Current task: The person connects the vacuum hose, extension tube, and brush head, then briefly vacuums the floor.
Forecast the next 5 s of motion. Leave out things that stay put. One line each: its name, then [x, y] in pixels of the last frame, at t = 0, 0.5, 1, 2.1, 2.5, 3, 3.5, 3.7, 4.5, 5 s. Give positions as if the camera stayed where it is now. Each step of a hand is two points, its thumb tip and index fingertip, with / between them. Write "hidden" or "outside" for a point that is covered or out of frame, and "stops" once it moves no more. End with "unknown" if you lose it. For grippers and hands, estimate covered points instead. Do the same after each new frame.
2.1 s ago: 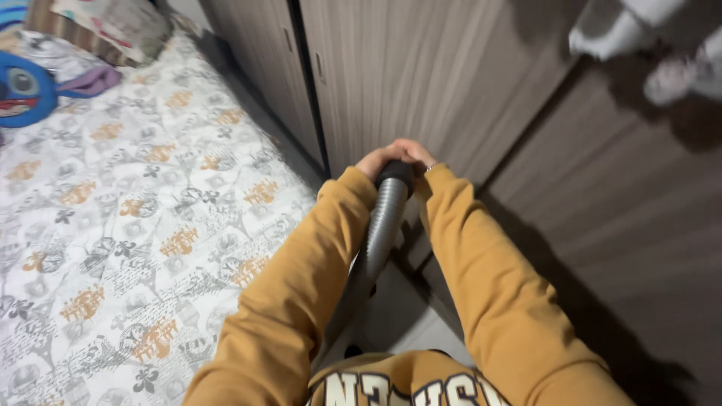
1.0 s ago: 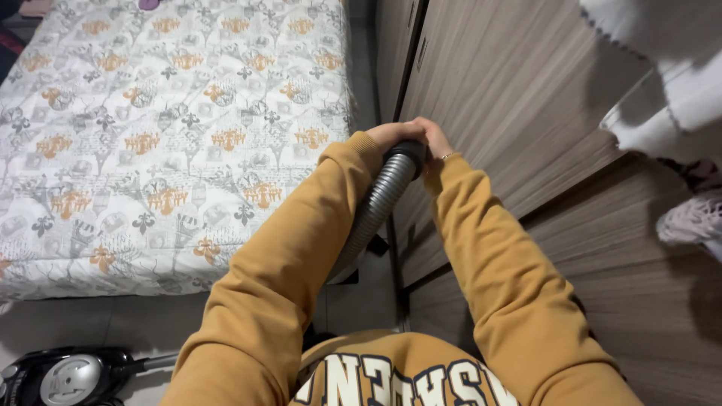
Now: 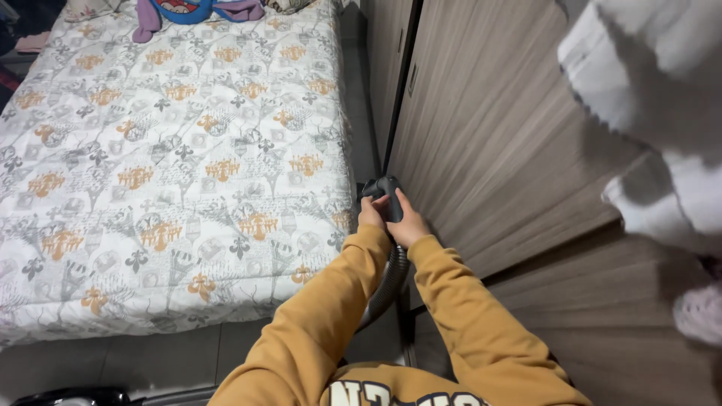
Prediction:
grey vacuum hose with handle, tube and brush head: [389, 197] [377, 170] [384, 170] [448, 334] outside outside outside [422, 357] [387, 202] [399, 195]
left hand: [368, 196]/[389, 195] [358, 190]/[364, 189] [373, 197]/[378, 195] [429, 334]/[455, 326] outside outside outside [410, 361]/[430, 348] [372, 236]/[372, 209] [380, 222]/[377, 200]
right hand: [382, 224]/[399, 187] [383, 191]/[384, 159] [396, 192]/[391, 164] [441, 369]/[459, 340] outside outside outside [422, 390]/[434, 368] [402, 226]/[404, 178] [414, 220]/[405, 185]

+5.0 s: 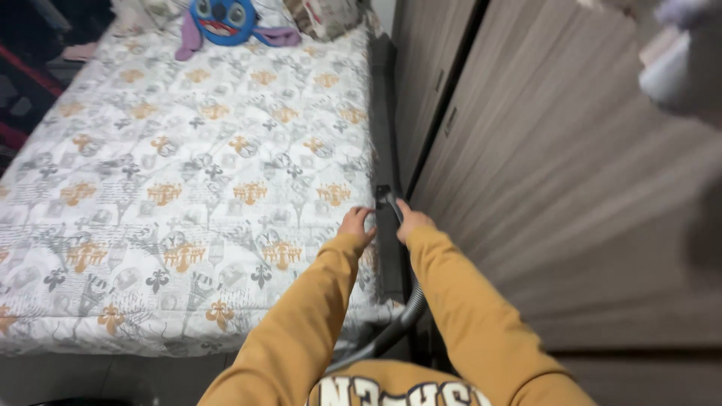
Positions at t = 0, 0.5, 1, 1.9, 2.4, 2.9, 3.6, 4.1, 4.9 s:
grey vacuum hose with handle, tube and brush head: [394, 206] [396, 203] [427, 262] outside outside outside [449, 364] [433, 249] [442, 203]
left hand: [374, 228]/[374, 209] [367, 250]/[367, 236] [402, 276]/[412, 259] outside outside outside [437, 353]/[461, 345] [403, 257]/[410, 237] [399, 249]/[398, 236]
right hand: [404, 229]/[400, 198] [413, 220]/[404, 190] [439, 307]/[451, 272] outside outside outside outside/[455, 348] [455, 284]/[444, 242] [460, 217]/[448, 190]

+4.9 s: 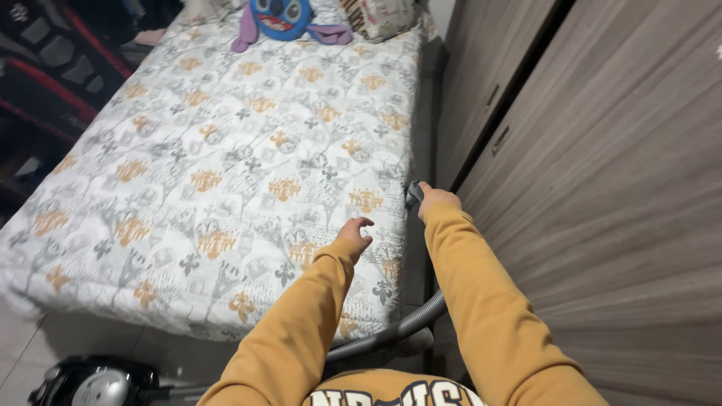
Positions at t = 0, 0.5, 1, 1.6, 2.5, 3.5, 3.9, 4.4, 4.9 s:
grey vacuum hose with handle, tube and brush head: [415, 194] [451, 257] outside outside outside [442, 190] [433, 143] [452, 153] [466, 265]
left hand: [370, 236]/[371, 222] [427, 262]/[443, 245] [450, 403]/outside outside outside [403, 227]/[407, 194] [383, 217]/[380, 188] [400, 217]/[403, 191] [441, 260]/[462, 235]
right hand: [430, 209]/[423, 182] [468, 300]/[472, 256] outside/[474, 405] outside outside [461, 219]/[471, 201] [448, 156]/[453, 150] [474, 176]/[481, 162] [477, 311]/[498, 291]

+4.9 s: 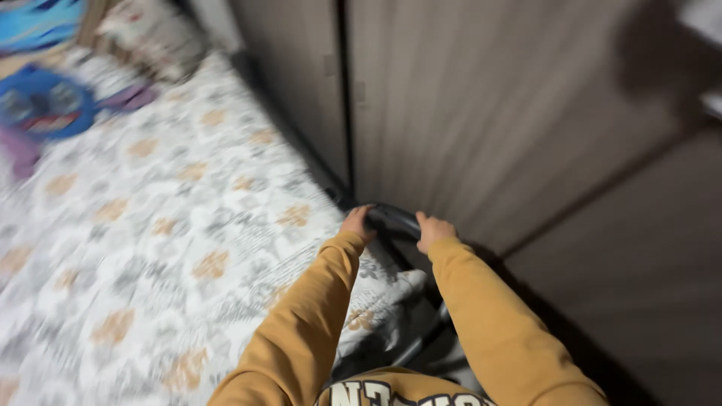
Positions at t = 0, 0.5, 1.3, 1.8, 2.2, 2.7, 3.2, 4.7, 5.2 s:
grey vacuum hose with handle, tube and brush head: [393, 218] [491, 333] outside [432, 283] [351, 184] [304, 138] [303, 138] outside [498, 317]
left hand: [375, 229]/[374, 200] [463, 326]/[482, 309] outside [413, 288]/[424, 271] [337, 222]/[333, 193] [303, 214]/[293, 195] [310, 206]/[301, 186] outside/[557, 402] [468, 313]/[485, 301]
right hand: [422, 240]/[423, 217] [513, 377]/[515, 344] outside [446, 312]/[441, 284] [382, 202]/[376, 182] [330, 138]/[329, 128] [325, 136]/[325, 128] outside [511, 361]/[515, 328]

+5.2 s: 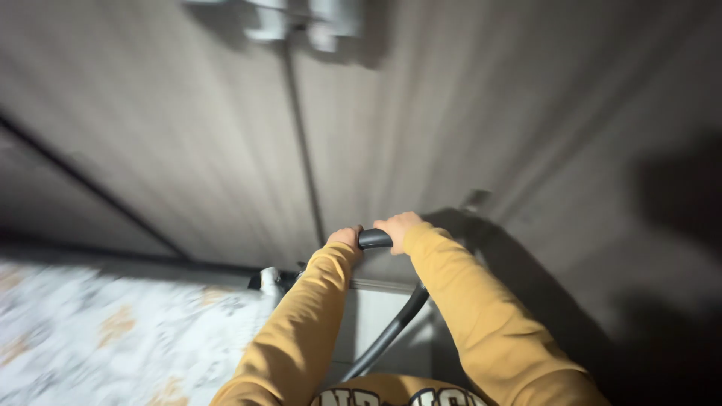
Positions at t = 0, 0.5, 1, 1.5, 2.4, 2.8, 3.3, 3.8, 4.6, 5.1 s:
grey vacuum hose with handle, tube and brush head: [373, 238] [237, 222] [146, 232] [101, 222] [276, 208] [377, 218] [453, 247] [406, 233] [178, 220] [89, 212]
left hand: [360, 254]/[362, 237] [241, 252]/[219, 225] [197, 277]/[166, 271] [185, 286]/[151, 284] [275, 224]/[262, 197] [368, 228]/[367, 214] [429, 255]/[441, 240] [388, 246]/[393, 232] [198, 249]/[163, 230] [176, 268]/[139, 267]
right hand: [396, 251]/[383, 233] [266, 218]/[249, 210] [177, 216]/[162, 210] [126, 205]/[124, 200] [300, 203]/[285, 191] [399, 227]/[387, 208] [476, 268]/[466, 241] [429, 248]/[419, 226] [210, 209]/[196, 202] [103, 197]/[100, 194]

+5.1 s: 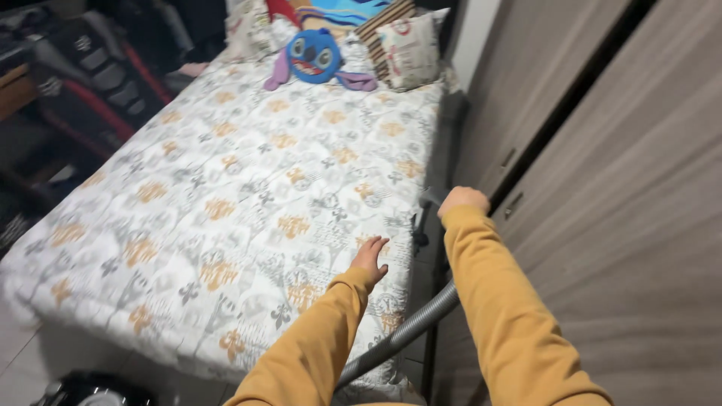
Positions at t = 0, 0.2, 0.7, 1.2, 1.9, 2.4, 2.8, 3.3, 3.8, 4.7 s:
grey vacuum hose with handle, tube and brush head: [433, 201] [440, 189] [461, 214] [453, 329] outside outside outside [459, 281] [469, 201] [454, 153]
left hand: [387, 268]/[388, 240] [382, 259]/[381, 231] [406, 263]/[415, 236] [428, 329]/[461, 306] outside outside outside [446, 290]/[457, 261] [457, 238]/[453, 222] [452, 257]/[467, 249]
right hand: [448, 209]/[454, 205] [456, 198]/[463, 198] [481, 231]/[486, 225] [456, 367]/[471, 350] outside outside outside [462, 315]/[474, 295] [484, 224]/[494, 214] [472, 161]/[475, 161]

